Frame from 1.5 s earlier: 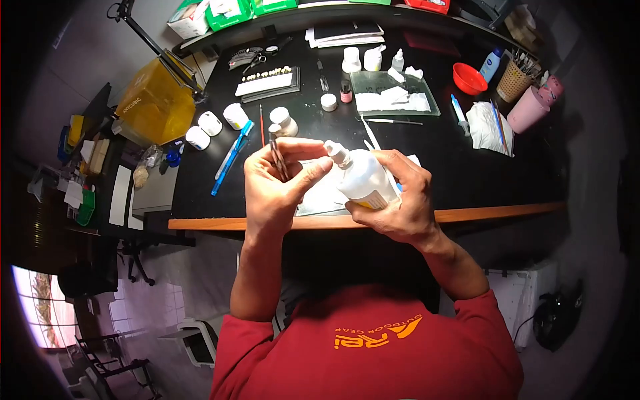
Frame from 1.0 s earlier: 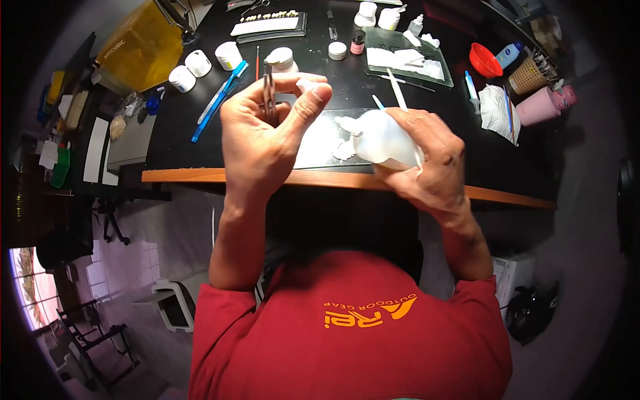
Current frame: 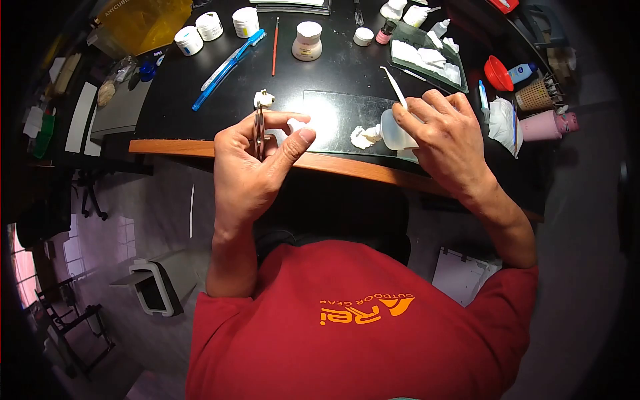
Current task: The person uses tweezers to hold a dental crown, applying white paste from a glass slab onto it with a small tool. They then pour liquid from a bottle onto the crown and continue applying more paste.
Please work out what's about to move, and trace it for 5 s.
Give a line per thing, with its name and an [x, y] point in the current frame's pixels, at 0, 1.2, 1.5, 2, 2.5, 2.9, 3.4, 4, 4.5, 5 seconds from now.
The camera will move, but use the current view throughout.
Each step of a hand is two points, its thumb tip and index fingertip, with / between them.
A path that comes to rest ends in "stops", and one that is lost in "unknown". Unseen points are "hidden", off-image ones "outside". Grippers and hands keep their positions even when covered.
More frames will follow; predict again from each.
translucent bottle with yellow label: [402, 129] [394, 139] [386, 152] [368, 153] [377, 44] [373, 50] stops
small white bottle cap: [295, 125] [364, 100] [362, 115] [341, 114] hidden hidden hidden hidden hidden hidden
metal tweezers: [259, 134] [327, 89] [333, 107] [299, 100] [294, 158] [314, 166] [327, 159] [329, 160] [330, 154] [330, 154]
small dental crown: [259, 99] [327, 56] [332, 77] [300, 70] [295, 143] [321, 155] [335, 148] [340, 151] stops
white hooked applicator tool: [400, 96] [421, 114] [406, 117] [406, 158] [404, 41] [456, 97] [399, 163] stops
left hand: [311, 133]/[305, 121] [385, 118]/[373, 79] [391, 135]/[379, 88] [352, 126]/[355, 79] [292, 169]/[302, 137] [310, 175]/[316, 150] [321, 166]/[326, 145] [324, 169]/[329, 147] [320, 165]/[325, 143] [322, 162]/[325, 143]
right hand: [410, 125]/[402, 111] [385, 162]/[411, 112] [373, 172]/[396, 115] [359, 185]/[368, 121] [356, 49]/[380, 28] [460, 88]/[438, 72] [405, 168]/[398, 157] stops

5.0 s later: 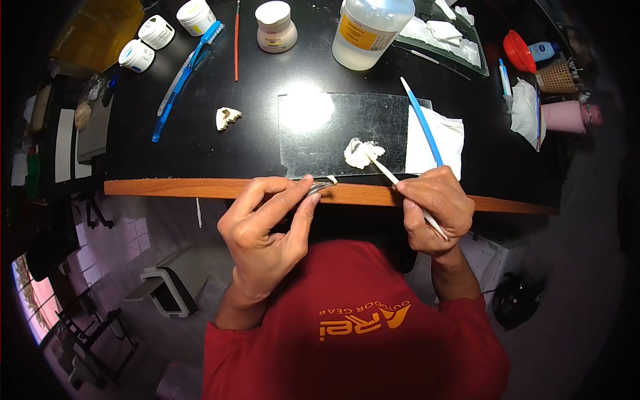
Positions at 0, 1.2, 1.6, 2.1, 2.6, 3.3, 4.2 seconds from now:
white hooked applicator tool: [405, 191] [378, 204] stops
right hand: [411, 198]/[402, 188] [376, 219]/[376, 209] [379, 217]/[372, 212] [380, 218]/[374, 210] stops

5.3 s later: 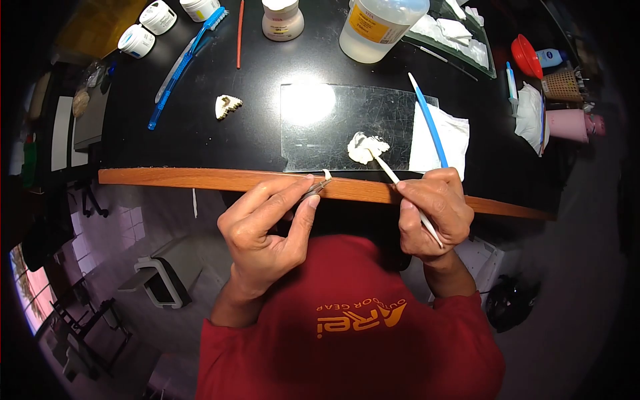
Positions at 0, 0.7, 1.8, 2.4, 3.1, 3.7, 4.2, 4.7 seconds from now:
metal tweezers: [316, 188] [316, 202] [318, 200] [321, 193] [324, 197] stops
small dental crown: [327, 174] [321, 193] [325, 188] [329, 178] [335, 187] [336, 190] stops
white hooked applicator tool: [404, 191] [394, 209] [379, 219] [379, 217] [392, 222] [385, 222] stops
left hand: [310, 196]/[313, 177] [317, 208]/[312, 191] [317, 205]/[315, 185] stops
right hand: [408, 199]/[402, 187] [403, 220]/[397, 214] [376, 256]/[378, 225] [371, 251]/[375, 224] [387, 260]/[389, 229] [383, 251]/[386, 228] [383, 256]/[385, 227] [386, 247]/[387, 231]

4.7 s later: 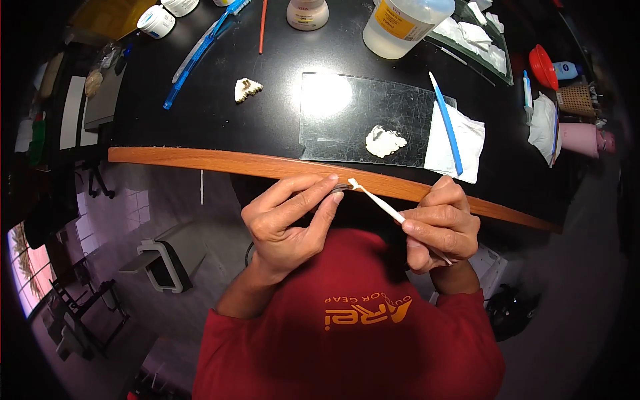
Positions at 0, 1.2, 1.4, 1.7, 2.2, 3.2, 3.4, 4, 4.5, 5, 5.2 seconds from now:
metal tweezers: [341, 187] [342, 187] [341, 187] [340, 187] [329, 219] [319, 183] [319, 180] [323, 181] [308, 201] [314, 202] [319, 194]
small dental crown: [353, 183] [354, 184] [353, 182] [352, 183] [331, 210] [326, 174] [328, 172] [334, 178] [315, 209] [327, 203] [332, 191]
white hooked applicator tool: [403, 220] [402, 223] [402, 220] [399, 217] [428, 207] [402, 217] [395, 218] [398, 219] [416, 208] [419, 191] [425, 188]
left hand: [332, 195]/[334, 176] [333, 195]/[335, 176] [332, 194]/[335, 176] [332, 194]/[334, 175] [337, 209]/[340, 194] [320, 184]/[315, 177] [317, 182]/[313, 175] [321, 183]/[316, 177] [317, 196]/[297, 197] [305, 210]/[299, 205] [313, 204]/[302, 199]
right hand: [399, 241]/[401, 226] [402, 234]/[400, 229] [396, 243]/[398, 226] [391, 249]/[397, 223] [437, 221]/[431, 214] [394, 242]/[402, 224] [386, 243]/[394, 223] [389, 233]/[397, 225] [421, 214]/[419, 208] [420, 193]/[419, 183] [421, 191]/[420, 182]

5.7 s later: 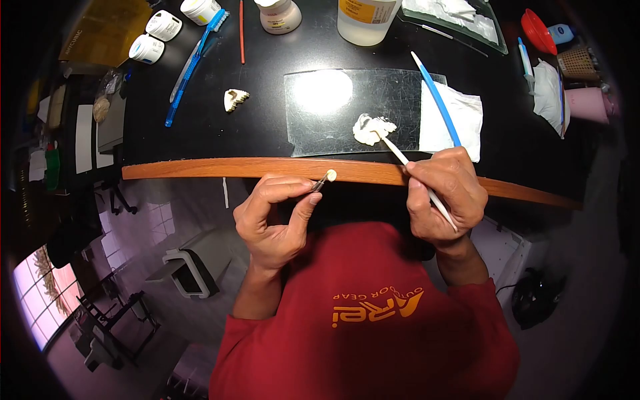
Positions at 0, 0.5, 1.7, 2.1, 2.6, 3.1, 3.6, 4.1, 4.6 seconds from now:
white hooked applicator tool: [415, 173] [392, 206] [389, 203] [411, 176] [410, 174] [421, 182] [391, 205] stops
right hand: [418, 178]/[412, 169] [389, 223]/[392, 212] [394, 211]/[387, 210] [412, 181]/[406, 168] [411, 177]/[406, 167] [418, 184]/[412, 179] [390, 210]/[392, 206] [401, 204]/[394, 201] [383, 223]/[392, 207]

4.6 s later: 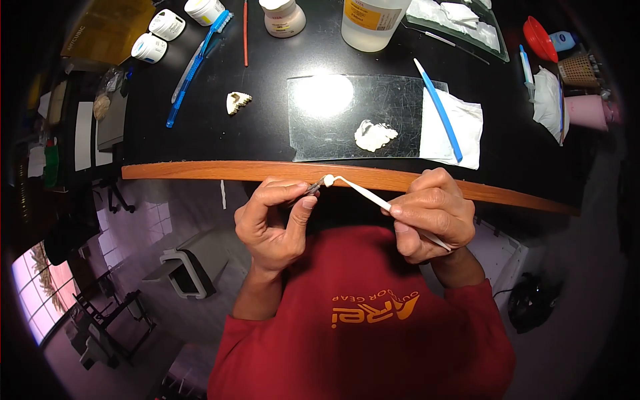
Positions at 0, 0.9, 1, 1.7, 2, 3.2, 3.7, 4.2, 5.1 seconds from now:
metal tweezers: [313, 189] [313, 189] [312, 189] [314, 189] [314, 189] [325, 173] [326, 173] stops
small dental crown: [328, 180] [329, 180] [328, 179] [329, 180] [329, 180] [335, 159] stops
white hooked applicator tool: [392, 209] [386, 209] [387, 207] [386, 207] [387, 208] [384, 200] stops
right hand: [383, 229]/[392, 213] [380, 225]/[386, 211] [380, 225]/[386, 210] [380, 223]/[386, 208] [381, 226]/[387, 211] [391, 205]/[379, 203] stops

